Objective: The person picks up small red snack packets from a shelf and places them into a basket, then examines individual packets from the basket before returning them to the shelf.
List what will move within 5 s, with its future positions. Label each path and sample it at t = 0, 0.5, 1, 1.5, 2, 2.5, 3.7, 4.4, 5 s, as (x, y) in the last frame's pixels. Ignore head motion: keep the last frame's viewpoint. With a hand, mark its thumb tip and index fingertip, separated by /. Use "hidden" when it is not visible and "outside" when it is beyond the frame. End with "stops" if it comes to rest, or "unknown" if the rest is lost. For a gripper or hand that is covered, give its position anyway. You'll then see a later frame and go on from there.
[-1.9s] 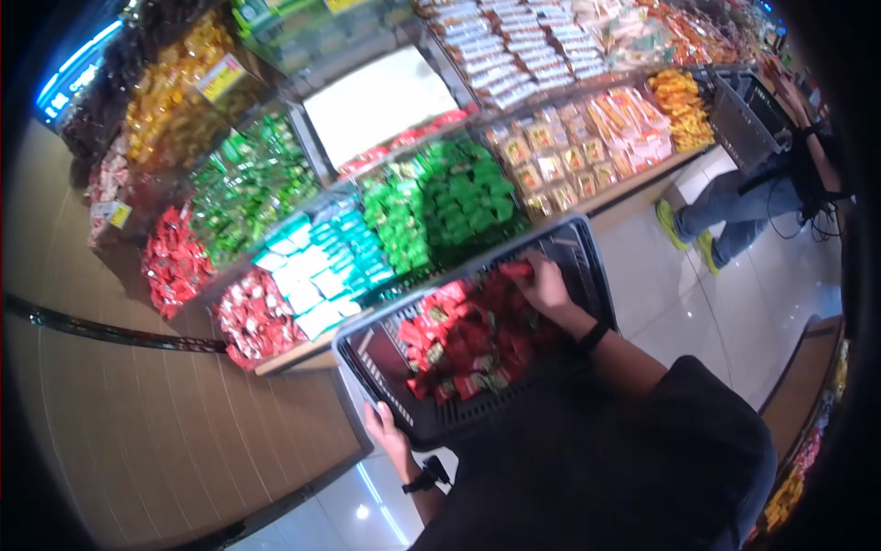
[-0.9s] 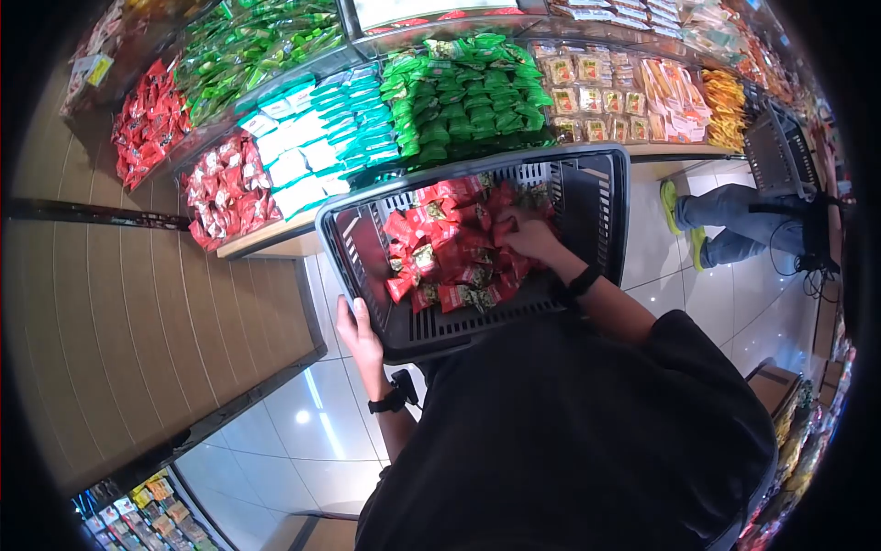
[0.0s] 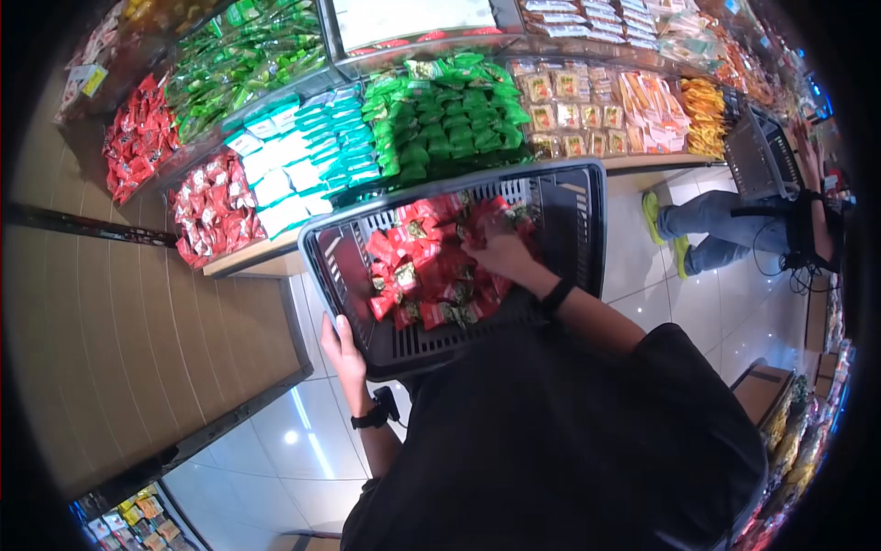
red snack packet: (475, 237) (496, 245) (547, 268) (532, 294) (548, 302) (553, 198) (517, 198) (508, 200) (524, 199)
left hand: (340, 318)/(342, 308) (402, 290)/(392, 282) (482, 261)/(482, 273) (469, 278)/(462, 287) (436, 304)/(442, 310) (351, 324)/(316, 313) (348, 320)/(333, 307) (351, 325)/(326, 311) (353, 324)/(322, 307)
right hand: (468, 251)/(477, 231) (500, 255)/(492, 237) (519, 285)/(516, 275) (514, 288)/(520, 289) (552, 292)/(549, 290) (577, 222)/(572, 212) (513, 199)/(528, 186) (495, 222)/(503, 211) (450, 334)/(442, 327)

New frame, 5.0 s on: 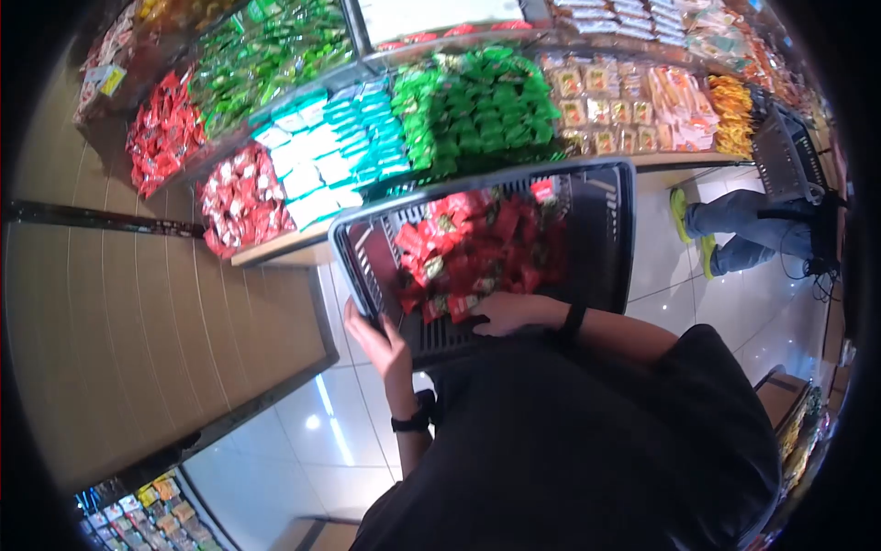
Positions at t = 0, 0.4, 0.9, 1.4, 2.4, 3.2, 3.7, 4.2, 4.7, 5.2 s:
red snack packet: hidden hidden hidden hidden hidden hidden hidden (440, 233) (439, 244) (473, 292)
red snack packet: hidden hidden hidden hidden hidden hidden (440, 302) (424, 308) (415, 287) (417, 286)
left hand: (382, 317)/(351, 299) (381, 317)/(353, 299) (474, 320)/(468, 311) (456, 288)/(446, 259) (455, 288)/(440, 260) (446, 275)/(451, 263) (436, 281)/(439, 276) (421, 291)/(416, 278) (426, 268)/(411, 262) (449, 290)/(428, 263)
right hand: (478, 328)/(470, 320) (491, 272)/(489, 237) (518, 315)/(522, 294) (516, 247)/(515, 207) (474, 270)/(484, 267) (471, 292)/(465, 273) (511, 232)/(515, 212) (455, 228)/(470, 227) (452, 235)/(450, 236) (488, 278)/(494, 275)

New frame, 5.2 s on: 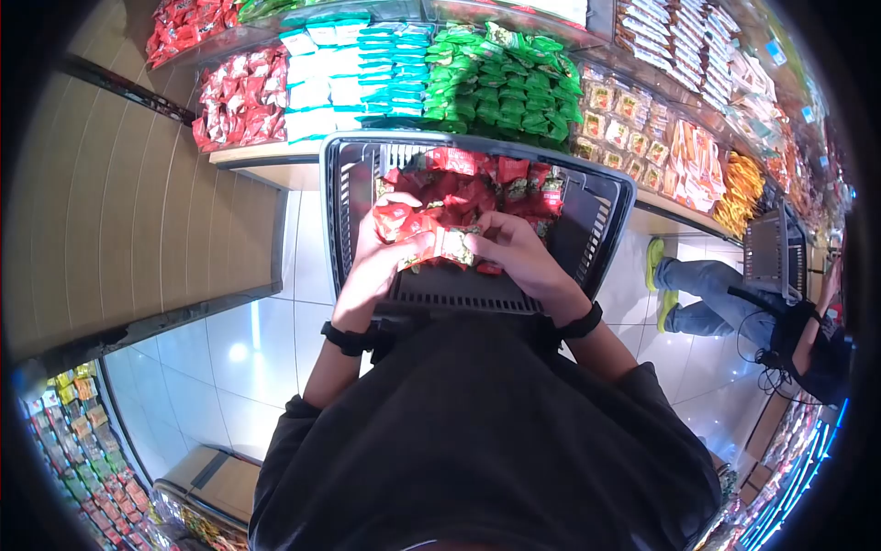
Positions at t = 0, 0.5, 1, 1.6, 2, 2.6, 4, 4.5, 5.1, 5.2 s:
red snack packet: (452, 245) (466, 256) outside outside stops
red snack packet: hidden hidden hidden hidden hidden (487, 211) outside stops
red snack packet: (395, 223) (423, 231) (320, 217) (317, 220) (327, 209) (433, 173) (358, 178) (311, 203) (323, 187) (322, 188)
left hand: (426, 237)/(413, 204) (443, 271)/(447, 223) (349, 237)/(331, 204) (343, 235)/(330, 205) (337, 206)/(333, 188) (479, 183)/(478, 147) (386, 186)/(380, 159) (318, 217)/(329, 199) (331, 204)/(346, 188) (331, 204)/(346, 189)
right hand: (468, 239)/(474, 239) (459, 291)/(469, 262) outside outside outside (498, 180)/(502, 178) outside outside outside outside

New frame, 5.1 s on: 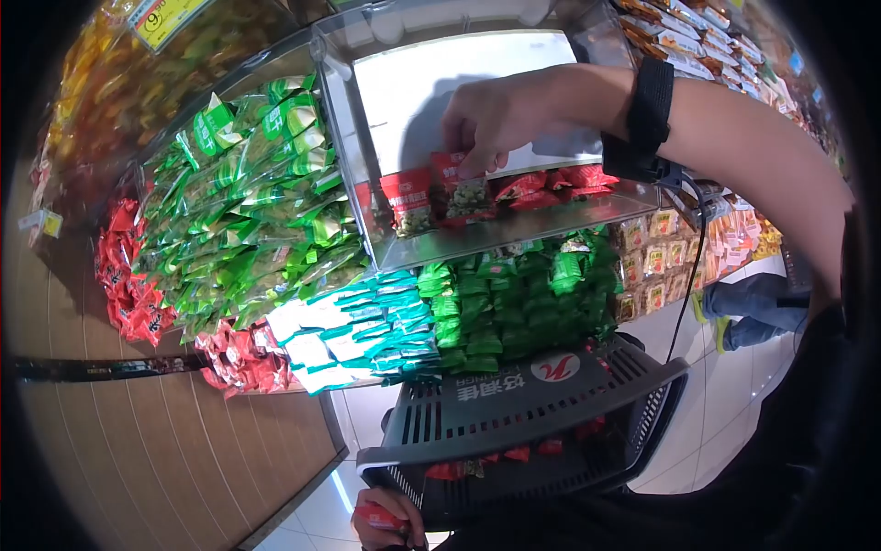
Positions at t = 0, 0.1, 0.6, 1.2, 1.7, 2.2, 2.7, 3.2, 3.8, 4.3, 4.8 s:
red snack packet: hidden hidden hidden outside (536, 544) (505, 184) (505, 189) (511, 181) (503, 194) (506, 180) (498, 187)
red snack packet: (380, 519) (380, 520) (384, 508) (458, 530) (462, 531) (420, 500) (421, 487) (393, 485) (386, 486) stops
left hand: (396, 538)/(400, 509) (396, 538)/(400, 509) (392, 530)/(400, 497) (494, 540)/(493, 507) (504, 540)/(484, 525) (450, 506)/(432, 487) (448, 491)/(430, 472) (422, 490)/(406, 470) (414, 490)/(393, 471) stops
right hand: (462, 180)/(459, 160) (466, 185)/(462, 164) (457, 186)/(450, 147) outside/(517, 536) (554, 526)/(568, 499) (525, 164)/(515, 156) (501, 192)/(502, 161) (513, 193)/(520, 170) (497, 200)/(495, 190) (504, 195)/(500, 176) (506, 196)/(495, 148)

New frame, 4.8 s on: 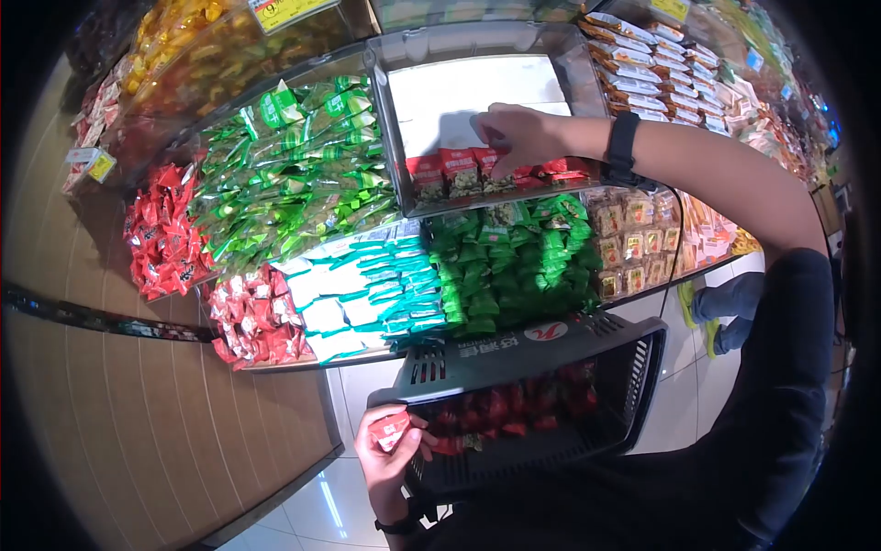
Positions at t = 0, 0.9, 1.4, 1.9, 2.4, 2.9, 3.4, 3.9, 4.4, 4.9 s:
red snack packet: (391, 431) (557, 445) (535, 157) (528, 162) stops
left hand: (415, 429)/(399, 408) (554, 452)/(534, 404) (414, 459)/(366, 435) (424, 456)/(376, 426) (424, 453)/(382, 424) (425, 453)/(383, 424) (422, 453)/(376, 430) (511, 412)/(505, 379) (511, 383)/(515, 353) (503, 375)/(500, 361)
right hand: (500, 177)/(492, 141) (571, 429)/(582, 423) (538, 136)/(539, 134) (527, 171)/(523, 142) (523, 177)/(526, 158) (526, 182)/(538, 162) (529, 176)/(540, 157) (570, 416)/(573, 382) (541, 354)/(546, 323) (542, 360)/(544, 333)

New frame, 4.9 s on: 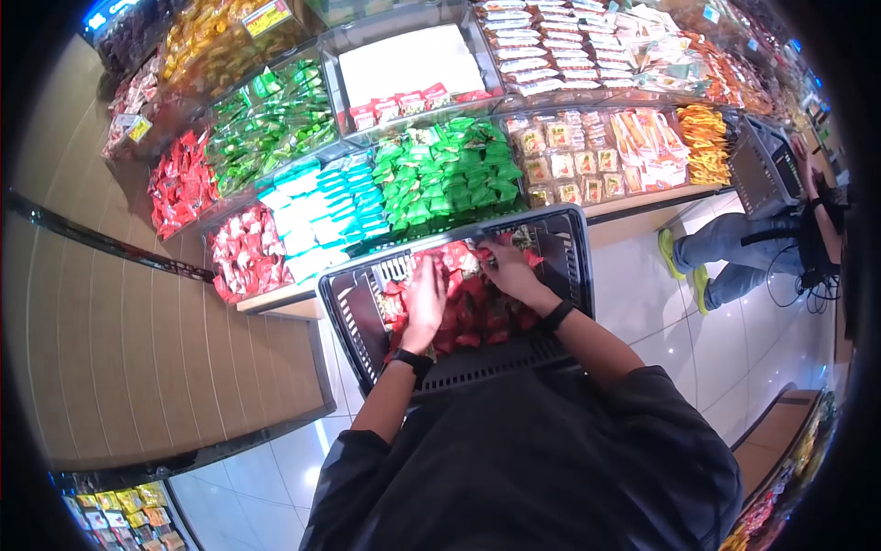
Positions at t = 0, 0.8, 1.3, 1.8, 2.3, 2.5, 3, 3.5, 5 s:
red snack packet: (487, 253) (479, 281) (478, 310) (463, 282) (446, 59) (445, 84) (449, 91) (472, 96) (459, 97)
red snack packet: hidden (433, 302) (426, 314) (430, 310) (381, 311) (377, 314) (377, 308) (384, 308) hidden
left hand: (439, 272)/(436, 259) (441, 279)/(456, 281) (452, 317)/(458, 312) (459, 316)/(459, 318) (409, 312)/(417, 312) (405, 312)/(411, 313) (402, 306)/(408, 307) (407, 305)/(415, 308) (452, 299)/(464, 309)
right hand: (483, 268)/(481, 242) (474, 297)/(483, 278) (474, 320)/(481, 321) (470, 325)/(465, 293) (445, 53)/(458, 58) (441, 72)/(448, 80) (442, 81)/(448, 86) (471, 87)/(472, 85) (579, 315)/(593, 302)

